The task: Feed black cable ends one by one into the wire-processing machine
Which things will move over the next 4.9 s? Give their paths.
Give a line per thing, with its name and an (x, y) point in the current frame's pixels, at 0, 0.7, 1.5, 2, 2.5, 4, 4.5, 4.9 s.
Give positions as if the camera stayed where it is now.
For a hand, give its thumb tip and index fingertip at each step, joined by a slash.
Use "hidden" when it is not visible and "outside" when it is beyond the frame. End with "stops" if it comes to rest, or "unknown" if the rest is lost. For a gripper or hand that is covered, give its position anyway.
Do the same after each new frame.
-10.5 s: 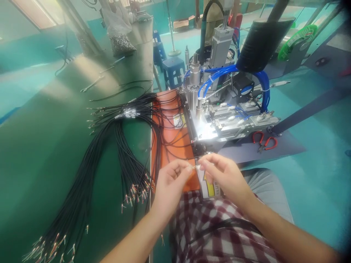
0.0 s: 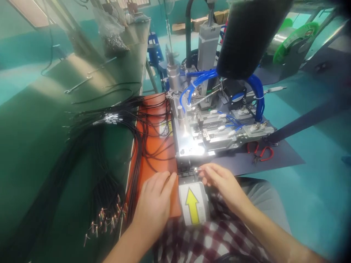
black cable with stripped ends: (152, 157) (151, 163) (153, 163) (151, 163) (149, 164) (151, 166) (157, 175) (157, 176)
left hand: (164, 189)/(174, 176) (165, 189)/(174, 175) (165, 188)/(174, 175) (162, 187)/(170, 172) (144, 190)/(157, 171) (153, 189)/(162, 175) (153, 188)/(159, 174) (150, 188)/(158, 175)
right hand: (203, 165)/(199, 172) (200, 166)/(206, 175) (202, 166)/(206, 175) (207, 166)/(208, 178) (211, 180)/(216, 196) (219, 198)/(225, 211) (241, 243)/(251, 254) (241, 245)/(249, 252)

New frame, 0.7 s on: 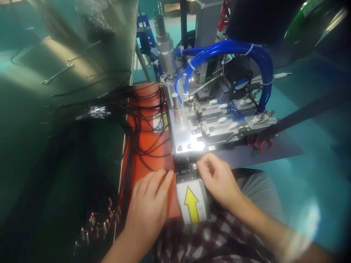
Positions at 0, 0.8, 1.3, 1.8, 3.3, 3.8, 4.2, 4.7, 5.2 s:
black cable with stripped ends: (144, 162) (146, 162) (145, 162) (142, 163) (144, 166) (152, 176) (151, 177) (151, 163) (153, 161)
left hand: (161, 189)/(171, 174) (161, 188)/(171, 174) (157, 188)/(166, 171) (138, 191)/(152, 170) (148, 191)/(158, 175) (147, 190)/(154, 173) (144, 190)/(153, 175) (143, 177)/(151, 162) (153, 166)/(150, 160)
right hand: (199, 163)/(205, 172) (202, 163)/(206, 172) (206, 162)/(208, 175) (211, 178)/(216, 193) (220, 197)/(225, 208) (241, 237)/(251, 246) (240, 239)/(248, 244) (234, 239)/(241, 247) (231, 237)/(237, 245)

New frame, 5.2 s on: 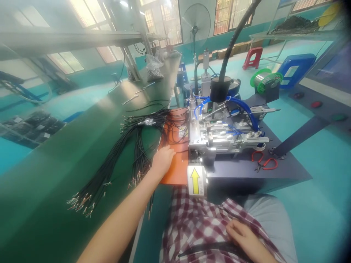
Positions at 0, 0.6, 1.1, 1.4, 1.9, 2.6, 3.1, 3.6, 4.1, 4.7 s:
black cable with stripped ends: hidden hidden hidden hidden hidden (158, 172) (164, 165) (160, 157) (165, 150) (166, 150)
left hand: (175, 154)/(174, 152) (176, 153)/(174, 152) (175, 154)/(173, 154) (173, 152)/(173, 155) (170, 153)/(174, 156) (167, 151)/(174, 150) (137, 156)/(142, 154) (176, 175)/(179, 179) (186, 165)/(187, 171) (190, 165)/(190, 171)
right hand: (224, 225)/(230, 236) (222, 224)/(228, 236) (208, 220)/(216, 231) (203, 221)/(210, 229) (203, 220)/(208, 229) (147, 216)/(150, 211) (162, 199)/(158, 207) (188, 177)/(180, 191) (196, 163)/(196, 165) (197, 159)/(200, 163)

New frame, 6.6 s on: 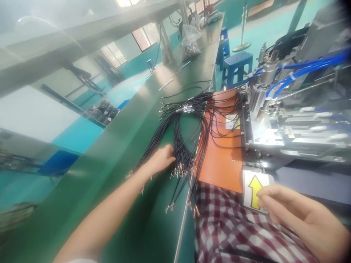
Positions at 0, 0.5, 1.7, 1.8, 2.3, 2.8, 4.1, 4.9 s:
black cable with stripped ends: (177, 142) (201, 139) (221, 140) (220, 142) stops
left hand: (172, 159)/(172, 153) (227, 156)/(230, 157) (271, 167)/(273, 175) (269, 168)/(269, 174) (265, 166)/(266, 171) (263, 161)/(265, 166) (260, 168)/(259, 166) (257, 163)/(259, 167)
right hand: (260, 202)/(261, 204) (267, 188)/(263, 186) (287, 167)/(280, 174) (290, 165)/(281, 169) (275, 158)/(276, 166) (280, 160)/(275, 164) (271, 164)/(273, 170) (270, 160)/(271, 168)

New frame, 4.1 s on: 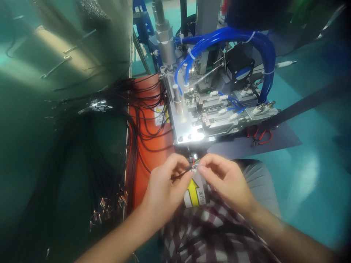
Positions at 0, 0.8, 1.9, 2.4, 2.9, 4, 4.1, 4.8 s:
left hand: (191, 173)/(190, 171) (188, 167)/(191, 169) (183, 165)/(188, 163) stops
right hand: (198, 168)/(201, 173) (198, 160)/(200, 167) (200, 156)/(204, 164) (201, 153)/(205, 162) (206, 156)/(203, 157) (204, 156)/(205, 165) (205, 157)/(205, 166) (209, 161)/(207, 160)

